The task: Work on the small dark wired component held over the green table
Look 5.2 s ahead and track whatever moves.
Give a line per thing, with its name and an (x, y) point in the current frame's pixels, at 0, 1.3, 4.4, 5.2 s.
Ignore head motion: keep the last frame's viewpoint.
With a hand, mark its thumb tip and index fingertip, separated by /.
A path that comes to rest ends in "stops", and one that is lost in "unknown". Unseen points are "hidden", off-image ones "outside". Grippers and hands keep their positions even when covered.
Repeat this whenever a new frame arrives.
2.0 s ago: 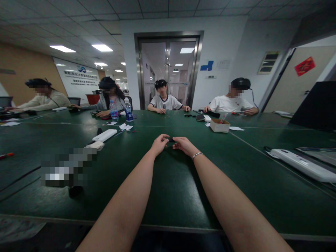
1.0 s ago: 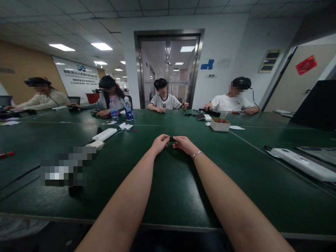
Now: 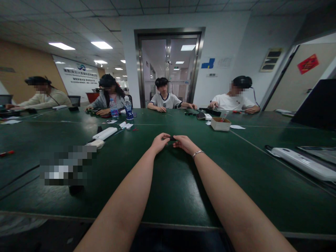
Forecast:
left hand: (170, 139)/(170, 137) (170, 138)/(170, 137) (174, 140)/(170, 142) (176, 149)/(176, 146)
right hand: (172, 137)/(172, 138) (171, 139)/(173, 139) outside (172, 146)/(172, 138)

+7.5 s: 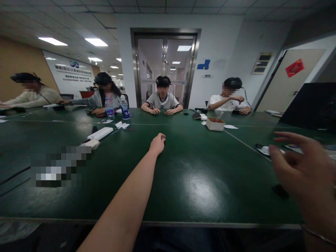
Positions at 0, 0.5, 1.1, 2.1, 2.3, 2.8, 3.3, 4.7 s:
small black cylindrical component: (149, 144) (161, 137) (165, 138) stops
left hand: (164, 139)/(165, 138) (160, 135)/(161, 132) (165, 136)/(164, 134) (164, 136)/(163, 137) (164, 136)/(163, 137) (164, 135)/(162, 139) (164, 135)/(162, 140) (163, 134)/(161, 143)
right hand: (266, 146)/(269, 134) (164, 140)/(166, 138) (167, 139)/(168, 136) (171, 138)/(171, 135) (171, 138)/(171, 135) (170, 138)/(170, 136) stops

